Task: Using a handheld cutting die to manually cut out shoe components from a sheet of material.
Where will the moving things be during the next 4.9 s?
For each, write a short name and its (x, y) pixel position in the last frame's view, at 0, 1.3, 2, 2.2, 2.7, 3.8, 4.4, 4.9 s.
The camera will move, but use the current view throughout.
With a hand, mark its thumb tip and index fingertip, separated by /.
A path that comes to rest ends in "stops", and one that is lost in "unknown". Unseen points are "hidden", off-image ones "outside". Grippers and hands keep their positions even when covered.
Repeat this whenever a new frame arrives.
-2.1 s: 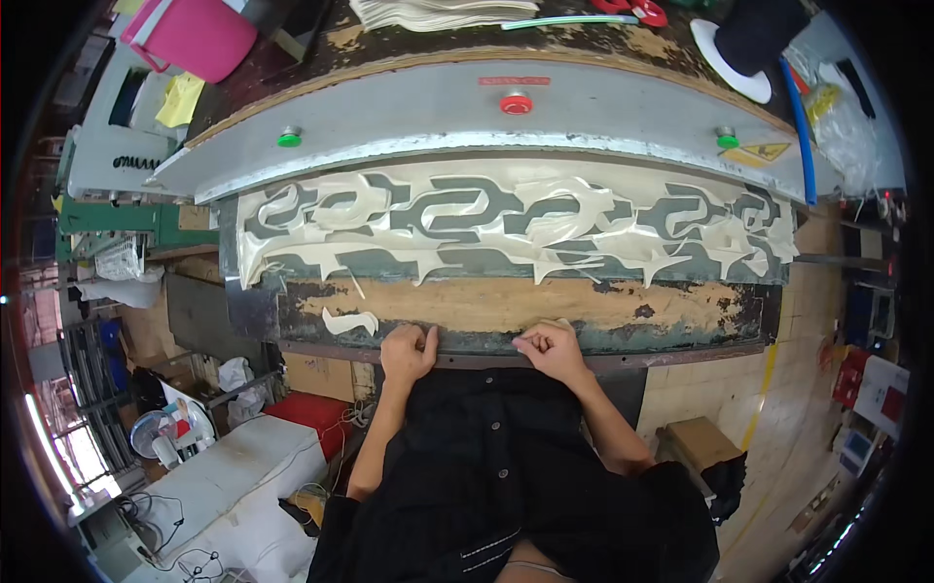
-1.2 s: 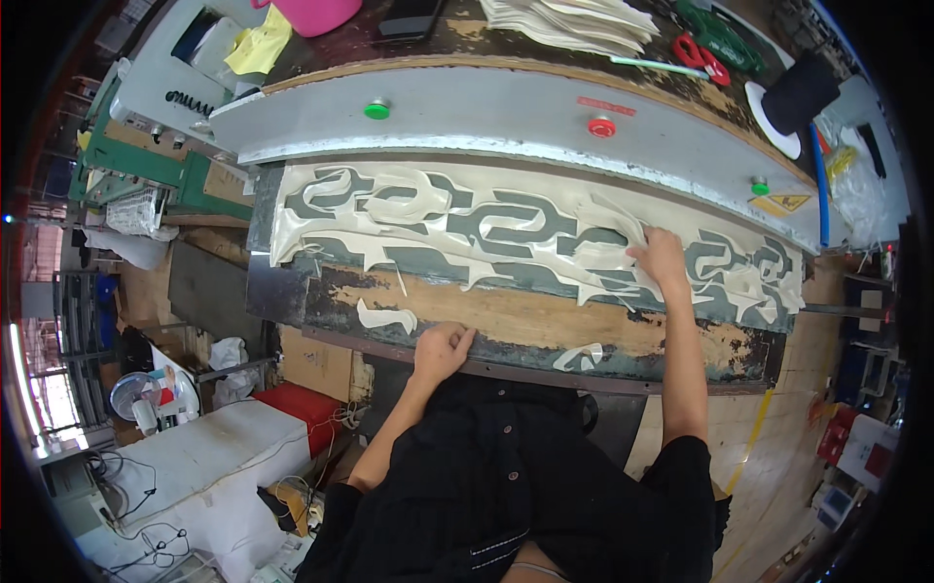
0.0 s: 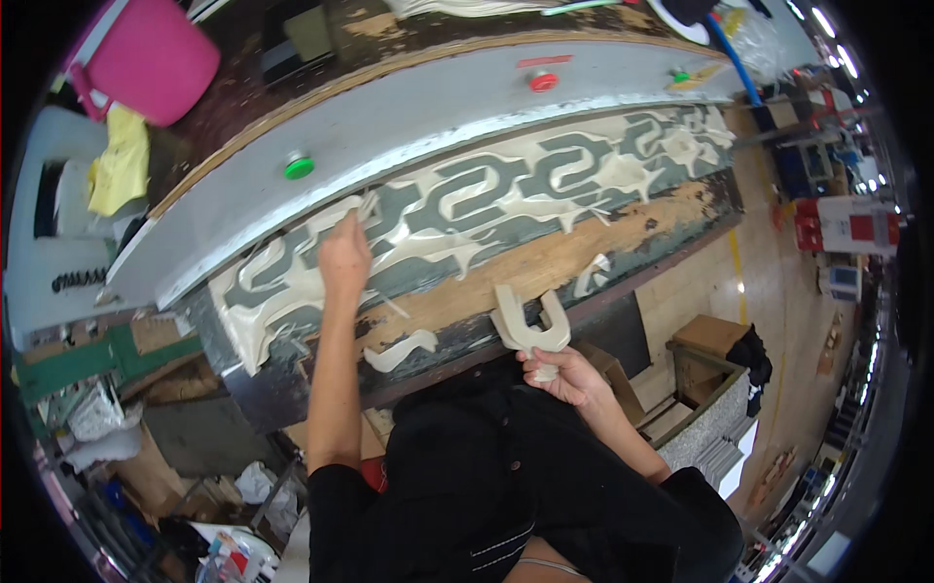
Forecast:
bunch of cream U-shaped cut pieces: (533, 328) (483, 365) (478, 342) (476, 339) (473, 331) (585, 176) outside outside
bunch of cream U-shaped cut pieces: (339, 219) (446, 358) (453, 346) (458, 342) (462, 333) (594, 174) outside outside
left hand: (359, 226)/(356, 218) (459, 388)/(477, 372) (478, 401)/(501, 350) (481, 397)/(501, 353) (493, 399)/(488, 330) (603, 201)/(600, 165) outside outside
right hand: (535, 349)/(519, 340) (510, 330)/(459, 365) (467, 373)/(454, 356) (470, 375)/(458, 367) (481, 372)/(485, 360) (596, 219)/(563, 169) outside (522, 11)/outside

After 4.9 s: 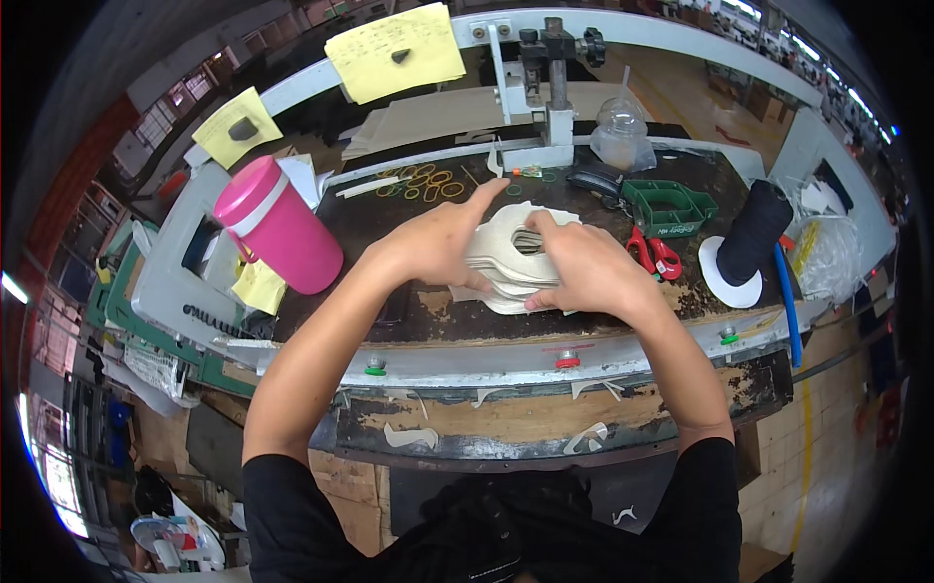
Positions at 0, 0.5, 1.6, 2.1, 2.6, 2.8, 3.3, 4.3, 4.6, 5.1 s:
large cream material sheet: (533, 391) (533, 391) (533, 391) (533, 391) (533, 391) (533, 391) (533, 391) (490, 443) (496, 440) (503, 437)
bunch of cream U-shaped cut pieces: (518, 238) (503, 241) (507, 231) (500, 244) (500, 244) (500, 244) (500, 244) hidden hidden hidden
worn sliding press tray: (525, 423) (525, 423) (525, 423) (525, 423) (508, 411) (506, 423) (523, 486) (513, 509) stops
left hand: (486, 283)/(505, 186) (464, 291)/(495, 188) (466, 296)/(473, 212) (470, 361)/(448, 337) (486, 449)/(474, 449) (484, 456)/(477, 454) (476, 504)/(470, 510) (377, 409)/(373, 413) (393, 404)/(382, 414) (363, 387)/(364, 386)
right hand: (540, 298)/(535, 228) (495, 319)/(472, 225) (525, 306)/(479, 222) (551, 409)/(560, 382) (549, 460)/(562, 442) (554, 468)/(566, 450) (555, 529)/(565, 513) (707, 378)/(717, 384) (722, 347)/(717, 360) (723, 338)/(717, 350)

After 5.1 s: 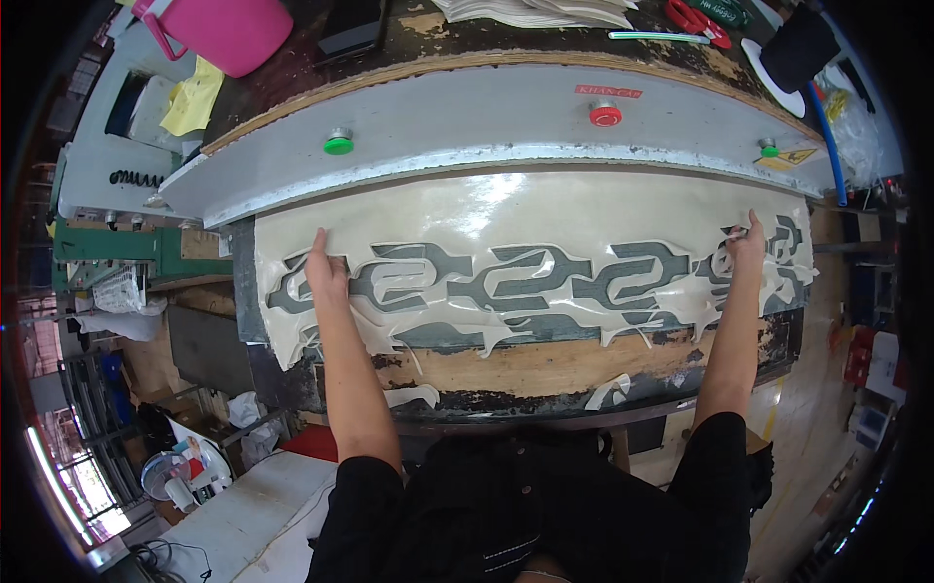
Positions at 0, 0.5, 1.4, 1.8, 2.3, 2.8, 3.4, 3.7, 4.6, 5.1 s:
large cream material sheet: (537, 259) (554, 262) (539, 287) (525, 287) (520, 275) (534, 273) (560, 263) (571, 267) (568, 285) (540, 295)
left hand: (323, 225)/(325, 226) (297, 233)/(293, 242) (330, 279)/(318, 300) (303, 307)/(289, 316) (280, 360)/(258, 366) (239, 350)/(239, 337) (398, 364)/(373, 333) (409, 377)/(402, 339) (485, 362)/(458, 336) (495, 381)/(475, 357)
right hand: (747, 203)/(738, 214) (741, 222)/(735, 229) (740, 271)/(735, 281) (753, 290)/(780, 298) (705, 310)/(736, 314) (736, 302)/(743, 307) (753, 310)/(765, 313) (790, 296)/(802, 305) (800, 298)/(810, 296) (783, 310)/(786, 299)

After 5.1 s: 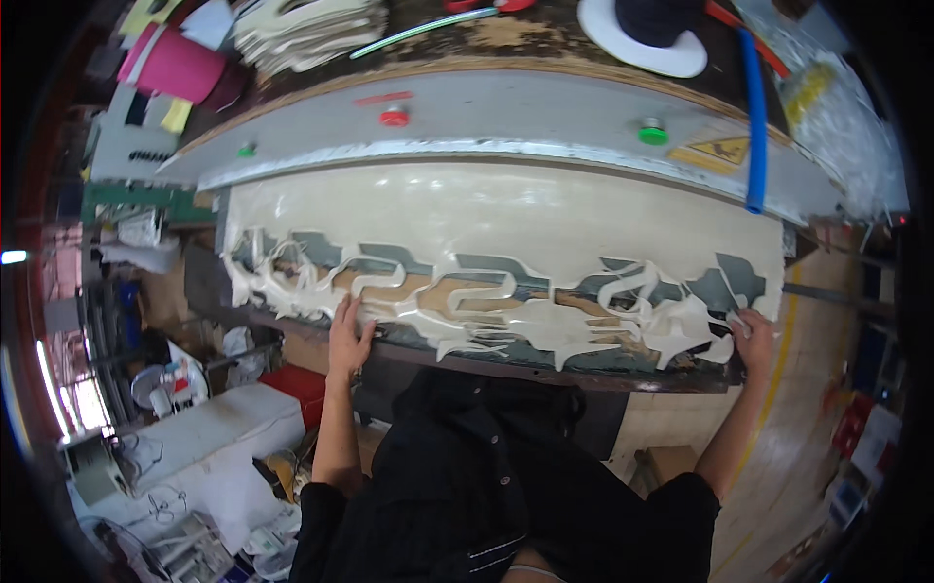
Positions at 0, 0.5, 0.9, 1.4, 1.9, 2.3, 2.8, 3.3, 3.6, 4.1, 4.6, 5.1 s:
green metal cutting die: outside outside outside outside outside outside outside outside outside (269, 210) (261, 203) (260, 206)
large cream material sheet: (474, 262) (461, 249) (461, 249) (462, 258) (446, 240) stops
left hand: (370, 320)/(357, 297) (434, 209)/(428, 173) (270, 212)/(252, 197) (238, 225)/(227, 223) (295, 208)/(281, 190) (294, 207)/(272, 193) (431, 62)/(388, 60) outside unknown
right hand: (731, 327)/(739, 315) (473, 211)/(483, 176) (473, 210)/(490, 172) (476, 211)/(495, 173) (467, 209)/(491, 171) (548, 226)/(588, 195) (430, 202)/(449, 184) (426, 200)/(453, 167) (432, 198)/(458, 165) (367, 211)/(379, 181) (269, 263)/(267, 248) (254, 296)/(254, 290)

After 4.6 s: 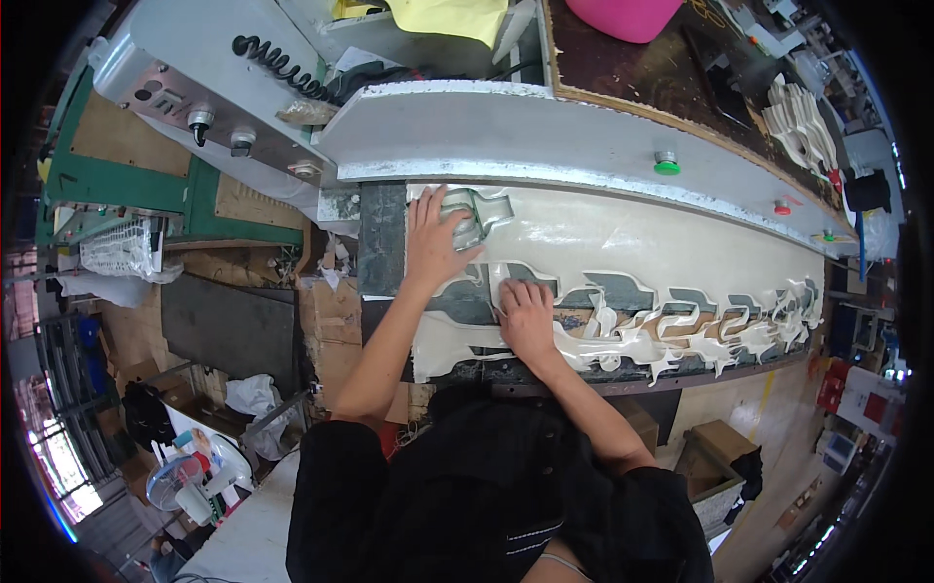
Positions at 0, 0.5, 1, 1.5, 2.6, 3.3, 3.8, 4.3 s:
green metal cutting die: (467, 217) (463, 222) (474, 224) (479, 231) (485, 228) (474, 208) (501, 213) (484, 226)
left hand: (476, 248)/(464, 219) (471, 252)/(451, 234) (472, 255)/(456, 236) (456, 263)/(437, 239) (460, 255)/(443, 240) (517, 230)/(461, 192) (462, 230)/(481, 192) (446, 248)/(425, 214)
right hand: (502, 309)/(502, 288) (501, 361)/(491, 352) (503, 305)/(508, 281) (517, 248)/(525, 237) (508, 256)/(528, 213) (536, 258)/(544, 222) (526, 254)/(548, 208) (513, 258)/(522, 228)

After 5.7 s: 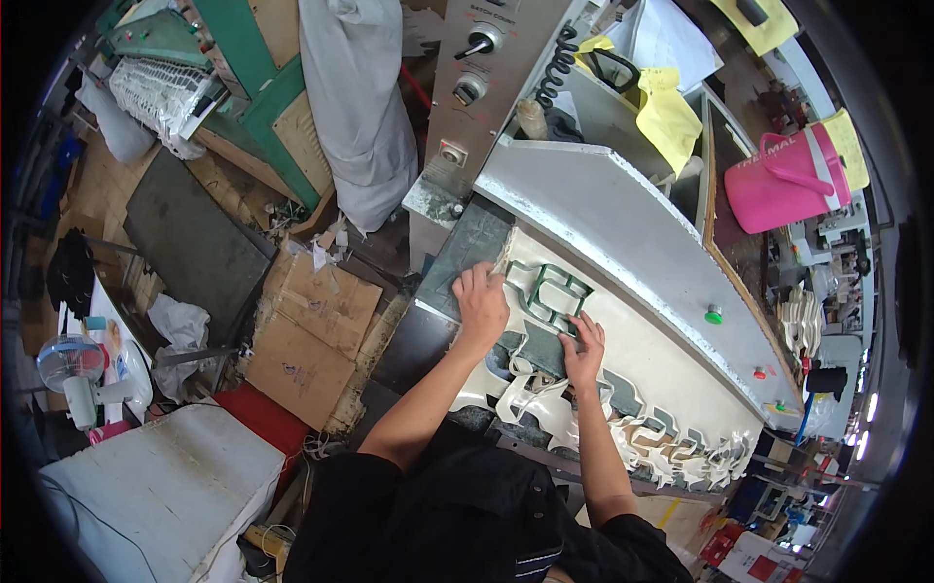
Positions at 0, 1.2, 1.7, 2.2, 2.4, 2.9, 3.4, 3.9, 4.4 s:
green metal cutting die: (549, 294) (534, 292) (548, 284) hidden hidden hidden (557, 273) (533, 298) (520, 322)
worn sliding press tray: (569, 420) (569, 420) (569, 420) (596, 377) (602, 362) (607, 368) (610, 403) (598, 443) (598, 443)
left hand: (499, 285)/(501, 278) (496, 297)/(490, 267) (510, 303)/(502, 274) (535, 397)/(547, 380) (545, 391)/(555, 374) (546, 391)/(552, 374) (528, 416)/(524, 403) (545, 343)/(546, 320) (528, 298)/(519, 291)
right hand: (560, 336)/(569, 317) (555, 335)/(557, 316) (566, 330)/(578, 310) (646, 324)/(645, 326) (581, 395)/(590, 380) (565, 402)/(582, 391) (548, 434)/(563, 425) (566, 342)/(569, 339) (532, 384)/(573, 355)

